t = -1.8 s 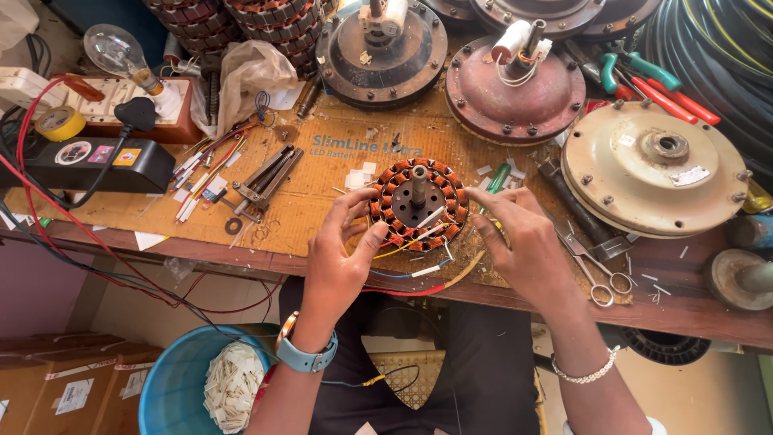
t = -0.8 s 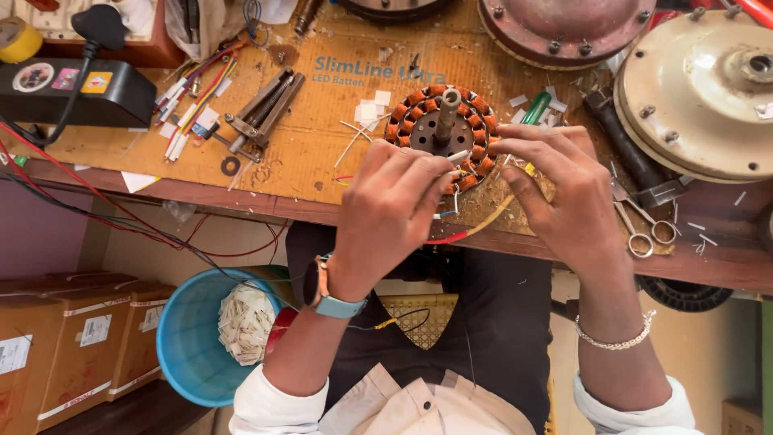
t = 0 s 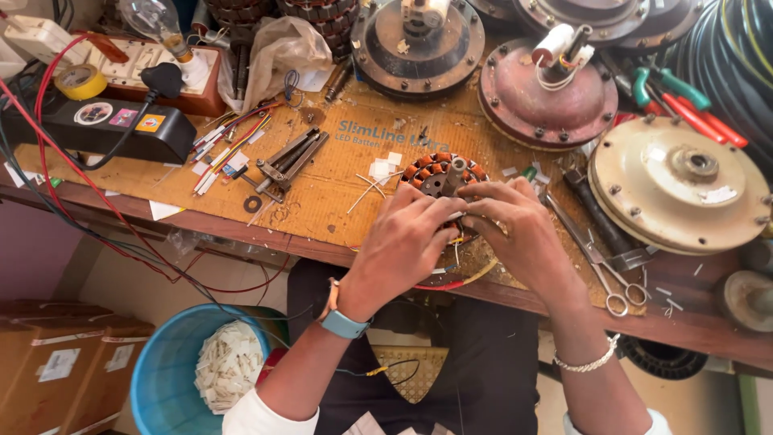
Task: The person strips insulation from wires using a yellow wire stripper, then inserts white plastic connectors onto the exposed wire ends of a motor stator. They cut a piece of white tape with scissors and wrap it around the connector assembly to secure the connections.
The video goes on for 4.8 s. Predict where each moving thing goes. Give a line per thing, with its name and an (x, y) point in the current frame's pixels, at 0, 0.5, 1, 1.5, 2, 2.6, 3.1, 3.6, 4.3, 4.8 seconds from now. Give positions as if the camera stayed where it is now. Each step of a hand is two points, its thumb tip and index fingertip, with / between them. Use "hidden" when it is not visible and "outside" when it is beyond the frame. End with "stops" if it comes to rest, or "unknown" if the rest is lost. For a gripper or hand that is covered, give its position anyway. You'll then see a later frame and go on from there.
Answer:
left hand: (453, 231)/(461, 202) (452, 220)/(459, 204) (443, 218)/(442, 213) (441, 219)/(445, 209) (449, 221)/(439, 217) (450, 222)/(443, 209) (444, 226)/(441, 208) (465, 223)/(456, 210) stops
right hand: (469, 223)/(465, 208) (469, 225)/(466, 205) (468, 225)/(468, 204) (467, 221)/(467, 203) (463, 227)/(461, 205) (458, 222)/(457, 206) (466, 219)/(467, 209) (470, 221)/(474, 209) (470, 222)/(474, 213) (470, 222)/(479, 215)

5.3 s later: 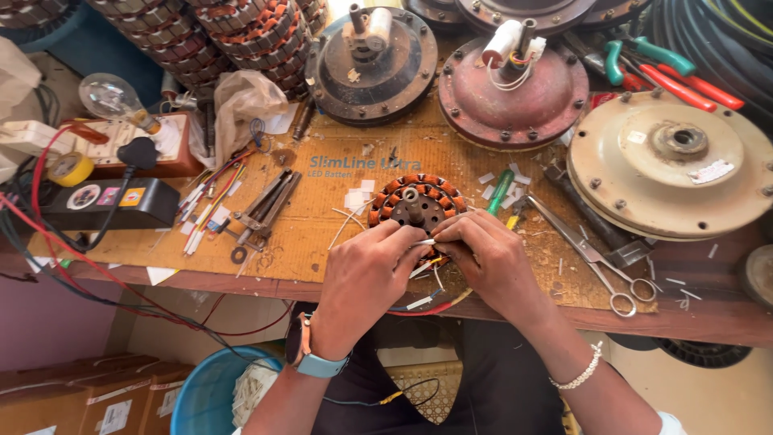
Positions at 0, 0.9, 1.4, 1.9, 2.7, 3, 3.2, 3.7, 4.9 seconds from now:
yellow wire with white sleeve: (417, 269) (417, 269) (417, 269) (417, 269) (417, 269) (417, 269) (417, 269) (418, 252) hidden
left hand: (426, 249)/(420, 241) (427, 254)/(416, 250) (424, 248)/(420, 244) (421, 258)/(418, 249) (414, 248)/(413, 237) (408, 246)/(396, 222) (399, 254)/(393, 236) (418, 259)/(417, 242) (416, 254)/(417, 245)
right hand: (441, 245)/(446, 238) (441, 248)/(446, 240) (443, 248)/(442, 236) (459, 240)/(441, 237) (462, 241)/(447, 233) (457, 250)/(446, 236) (450, 258)/(441, 241) (435, 254)/(433, 241) (433, 255)/(431, 241)

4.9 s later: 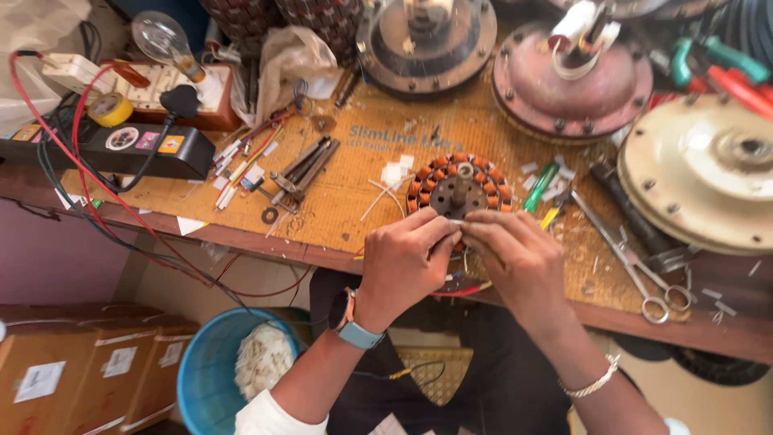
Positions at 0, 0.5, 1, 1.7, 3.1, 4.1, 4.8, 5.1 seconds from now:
yellow wire with white sleeve: hidden (456, 237) (460, 237) (456, 243) (451, 236) (458, 221) (449, 233) (447, 229)
blue wire with white sleeve: (444, 281) (444, 281) (444, 281) (444, 281) (444, 281) (444, 281) (446, 265) (446, 259)
left hand: (453, 236)/(456, 227) (444, 250)/(436, 238) (459, 249)/(452, 238) (439, 253)/(438, 250) (450, 248)/(440, 240) (454, 241)/(452, 228) (458, 284)/(464, 250) (446, 270)/(455, 249)

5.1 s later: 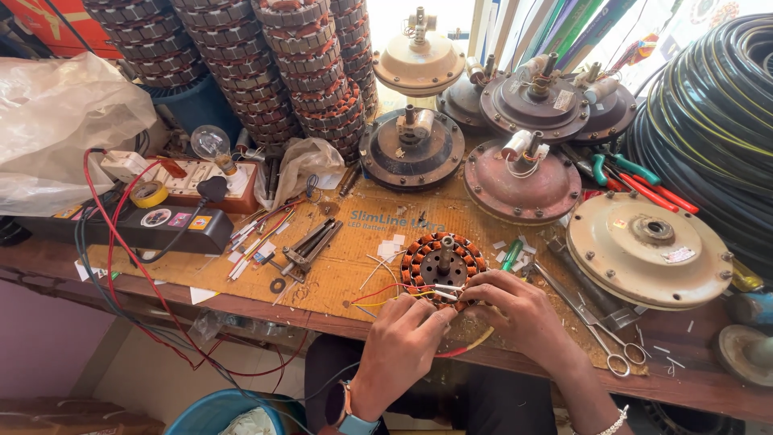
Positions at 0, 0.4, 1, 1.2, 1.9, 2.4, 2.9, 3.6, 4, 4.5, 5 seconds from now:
blue wire with white sleeve: (443, 315) (445, 310) (438, 308) (440, 306) (444, 301) (444, 300) (446, 300) (442, 304) (429, 298) (420, 318) (432, 317)
left hand: (445, 330)/(451, 310) (448, 325)/(449, 307) (441, 313)/(436, 301) (442, 311)/(441, 294) (441, 306)/(439, 292) (443, 303)/(437, 288) (444, 305)/(441, 294) (438, 309)/(435, 296) (427, 300)/(425, 295) (422, 322)/(421, 312) (424, 320)/(428, 307)
right hand: (470, 312)/(466, 294) (472, 313)/(468, 292) (452, 317)/(453, 300) (451, 315)/(452, 301) (451, 311)/(451, 297) (451, 308)/(452, 296) (451, 306)/(452, 295) (451, 308)/(454, 299) (441, 308)/(448, 296) (433, 326)/(436, 314) (441, 324)/(443, 314)

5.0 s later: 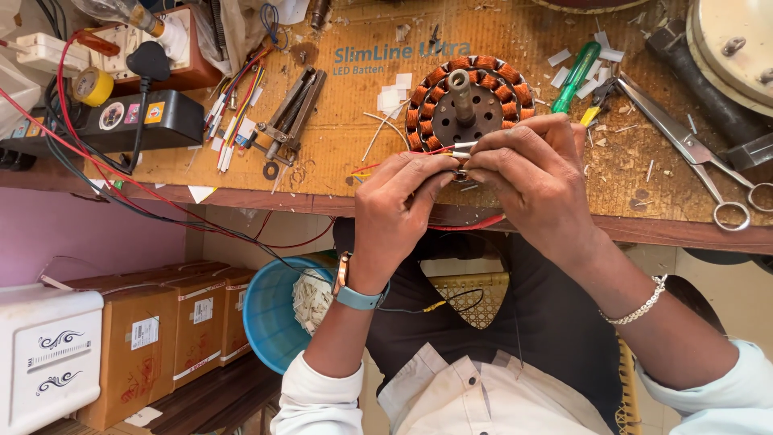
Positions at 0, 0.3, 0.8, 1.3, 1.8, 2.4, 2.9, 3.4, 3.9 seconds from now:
blue wire with white sleeve: (457, 172) (459, 173) (451, 179) (442, 184) (434, 190) (435, 186) (448, 187) (435, 193) (438, 192)
left hand: (447, 174)/(450, 157) (452, 178)/(454, 159) (449, 174)/(452, 159) (448, 187)/(445, 163) (419, 198)/(420, 182) (433, 194)/(425, 174) (428, 194)/(441, 173) (441, 192)/(429, 178) (429, 194)/(434, 194)
right hand: (472, 173)/(474, 160) (472, 172)/(476, 160) (468, 176)/(471, 162) (468, 175)/(473, 164) (466, 184)/(463, 173) (461, 189)/(463, 178) (461, 191)/(463, 179) (459, 196)/(463, 184) (455, 196)/(460, 186)

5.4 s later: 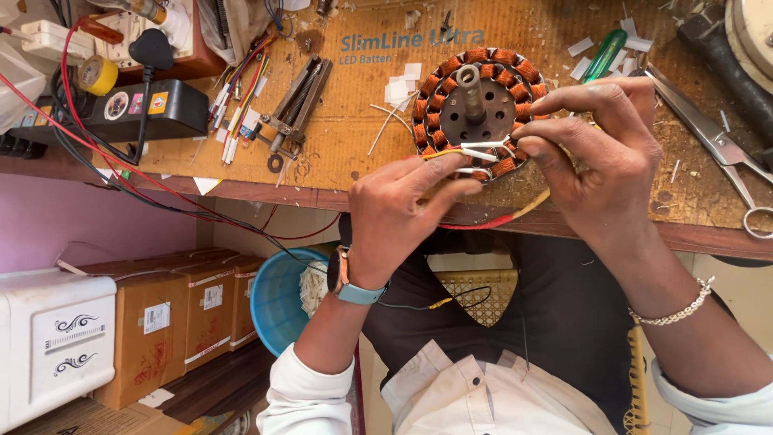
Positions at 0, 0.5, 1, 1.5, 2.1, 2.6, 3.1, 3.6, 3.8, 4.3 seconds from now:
blue wire with white sleeve: (469, 172) (482, 184) (455, 195) (468, 186) (478, 184) (430, 186) (464, 185) (474, 180) (452, 192) (467, 184)
left hand: (471, 186)/(460, 159) (484, 181)/(491, 160) (435, 204)/(430, 198) (450, 199)/(443, 184) (467, 192)/(465, 175) (421, 189)/(415, 180) (454, 197)/(456, 177) (464, 185)/(471, 157) (456, 198)/(454, 168) (459, 194)/(453, 178)
right hand: (514, 139)/(527, 131) (512, 140)/(525, 134) (508, 149)/(514, 146) (502, 154)/(509, 143) (492, 178)/(499, 157) (491, 183)/(492, 165) (486, 183)/(491, 167) (488, 183)/(490, 166) (488, 181)/(490, 168) (483, 191)/(486, 175)

